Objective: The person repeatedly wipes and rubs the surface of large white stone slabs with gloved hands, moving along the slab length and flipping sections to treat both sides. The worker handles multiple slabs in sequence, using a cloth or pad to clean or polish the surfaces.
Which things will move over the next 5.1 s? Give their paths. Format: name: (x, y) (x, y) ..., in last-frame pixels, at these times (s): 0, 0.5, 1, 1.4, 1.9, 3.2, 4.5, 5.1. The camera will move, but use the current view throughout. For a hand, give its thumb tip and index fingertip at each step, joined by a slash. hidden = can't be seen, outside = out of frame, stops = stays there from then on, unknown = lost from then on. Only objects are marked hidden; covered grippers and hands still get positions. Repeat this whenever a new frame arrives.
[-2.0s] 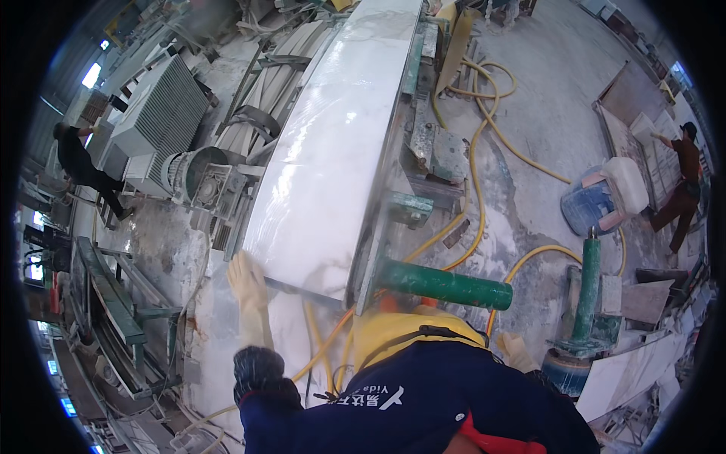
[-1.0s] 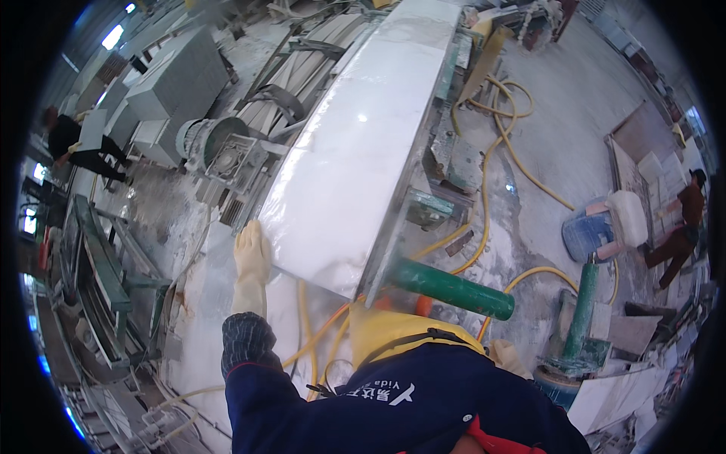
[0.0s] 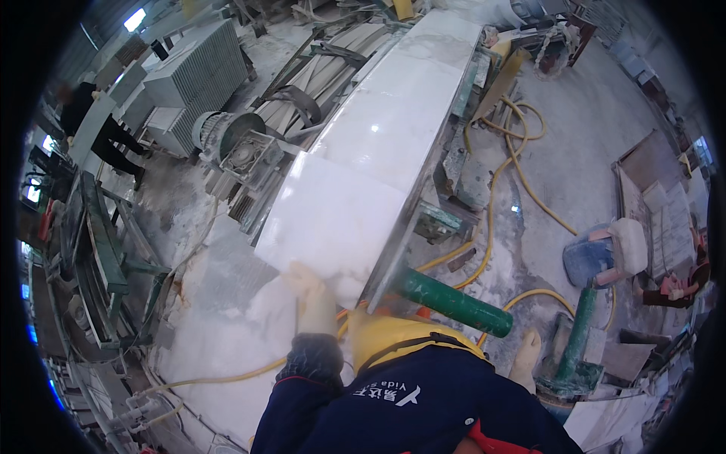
white polished stone slab: (331, 222) (334, 223) (305, 224) (300, 245) (319, 233) (538, 445) (556, 441) (559, 434)
left hand: (291, 263)/(286, 263) (299, 267)/(293, 266) (298, 271)/(292, 267) (301, 274)/(298, 271) (302, 235)/(296, 232) (554, 384)/(546, 377) (559, 380)/(551, 375) (539, 380)/(528, 382)
right hand: (529, 332)/(525, 329) (408, 231)/(422, 204) (281, 247)/(265, 232) (300, 202)/(289, 188) (360, 215)/(362, 211) outside/(490, 449) outside (556, 427)/(565, 429)

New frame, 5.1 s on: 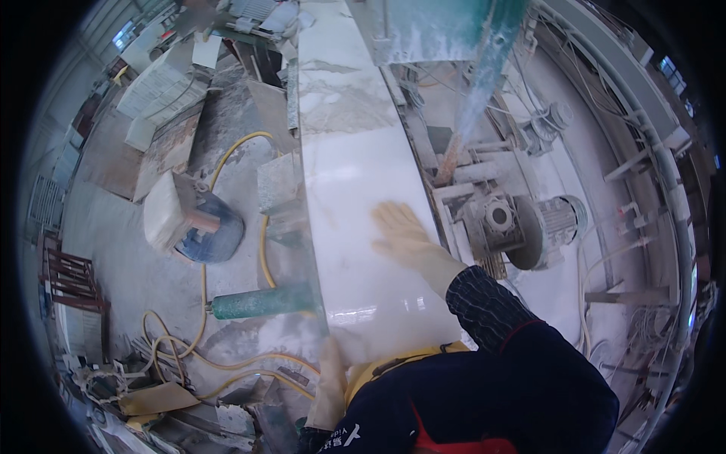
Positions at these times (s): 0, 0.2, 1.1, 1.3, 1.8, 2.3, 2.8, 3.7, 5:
white polished stone slab: (380, 278) (376, 274) (384, 292) (380, 288) (387, 252) (387, 238) (375, 228) (320, 399) (320, 399)
left hand: (331, 337)/(343, 338) (332, 334)/(344, 333) (349, 334)/(358, 326) (364, 331)/(373, 320) (349, 372)/(353, 364) (334, 409)/(337, 401) outside outside outside
right hand: (379, 243)/(378, 211) (379, 241)/(378, 209) (384, 208)/(379, 181) (382, 205)/(378, 178) (379, 200)/(375, 173) (376, 191)/(378, 170) (366, 199)/(370, 178) (295, 358)/(280, 346) (321, 445)/(315, 435)

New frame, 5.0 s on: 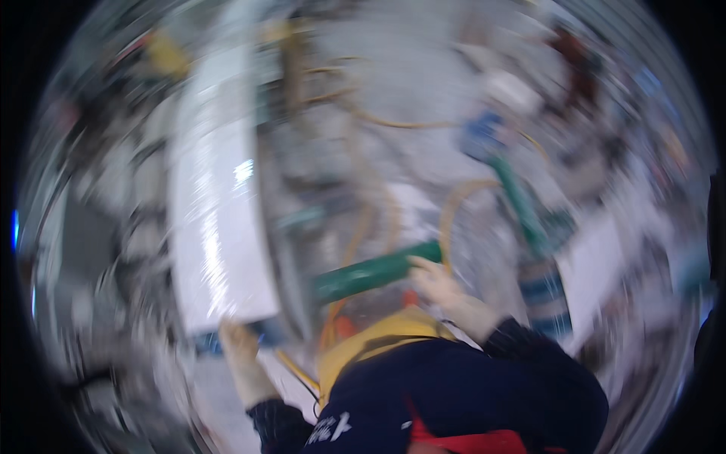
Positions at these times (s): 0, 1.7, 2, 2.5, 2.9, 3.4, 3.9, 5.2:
white polished stone slab: (225, 267) (223, 307) (222, 312) (222, 317) (225, 318) (235, 312) (229, 324) (274, 322)
left hand: (224, 324)/(233, 329) (198, 281)/(180, 266) (201, 304)/(186, 288) (230, 376)/(214, 363) (218, 336)/(201, 324) (202, 278)/(189, 265) (221, 350)/(209, 338) (244, 343)/(243, 335)
right hand: (416, 273)/(414, 263) (307, 343)/(273, 315) (306, 345)/(272, 318) (305, 346)/(272, 321) (304, 343)/(275, 320) (306, 343)/(278, 324) (295, 326)/(272, 321) (318, 298)/(316, 293)

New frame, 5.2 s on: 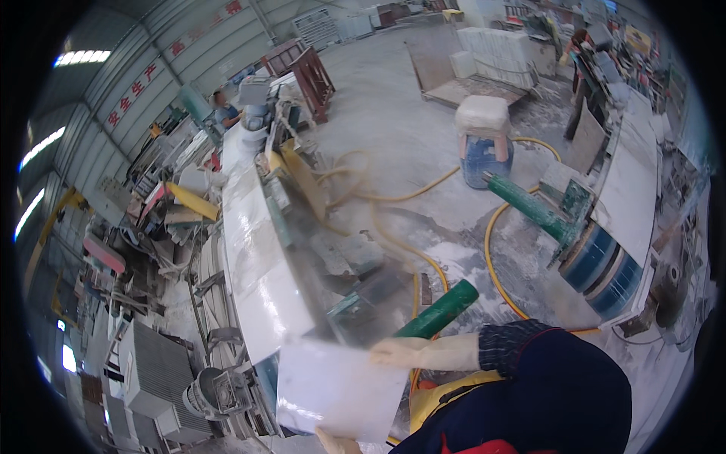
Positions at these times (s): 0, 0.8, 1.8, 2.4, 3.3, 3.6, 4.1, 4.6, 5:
white polished stone slab: (340, 388) (592, 288) (599, 273) (606, 262) (605, 255) (608, 262) (603, 260) stops
left hand: (326, 417)/(325, 412) (550, 260)/(544, 262) (568, 245)/(565, 249) (567, 244)/(565, 246) (554, 266)/(550, 275) (563, 270)/(556, 278) (518, 283)/(519, 290) (449, 339)/(449, 343) (444, 348)/(447, 350)
right hand: (373, 361)/(374, 359) (604, 332)/(594, 338) (614, 319)/(607, 323) (620, 290)/(630, 278) (610, 244)/(622, 233) (612, 250)/(625, 236) (617, 246)/(628, 230) (615, 240)/(626, 226) (612, 240)/(622, 226)

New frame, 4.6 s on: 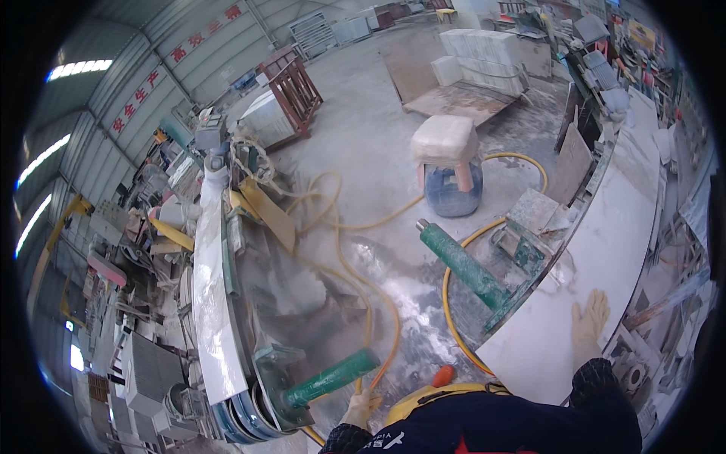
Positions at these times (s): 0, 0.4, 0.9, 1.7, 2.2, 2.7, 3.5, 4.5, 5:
white polished stone slab: (547, 335) (550, 334) (551, 334) (552, 335) (552, 334) (555, 334) (506, 350) stops
left hand: (370, 388)/(373, 390) (365, 394)/(369, 395) (360, 391)/(366, 394) (360, 389)/(364, 391) (357, 400)/(360, 402) (359, 416)/(360, 417) (254, 412)/(241, 409) (244, 401)/(236, 396) (244, 398)/(234, 394)
right hand: (577, 308)/(596, 290) (573, 308)/(591, 290) (569, 311)/(584, 293) (574, 306)/(587, 289) (576, 301)/(588, 284) (577, 297)/(590, 280) (441, 355)/(443, 351) (443, 352)/(445, 349) (438, 369)/(444, 366)

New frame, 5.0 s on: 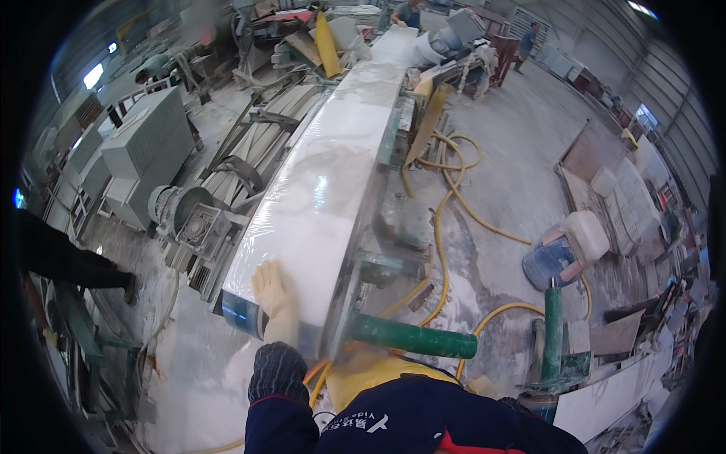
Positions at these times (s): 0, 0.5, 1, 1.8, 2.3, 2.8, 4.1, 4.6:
left hand: (285, 276)/(274, 262) (279, 279)/(270, 267) (277, 283)/(269, 270) (277, 290)/(268, 277) (276, 294)/(267, 280) (275, 298)/(266, 284) (243, 274)/(238, 257) (223, 330)/(216, 315)
right hand: (465, 384)/(467, 385) (453, 369)/(455, 374) (452, 370)/(452, 373) (450, 363)/(450, 365) (450, 365)/(450, 368) (449, 365)/(450, 368) (461, 390)/(464, 393) (457, 370)/(457, 373)

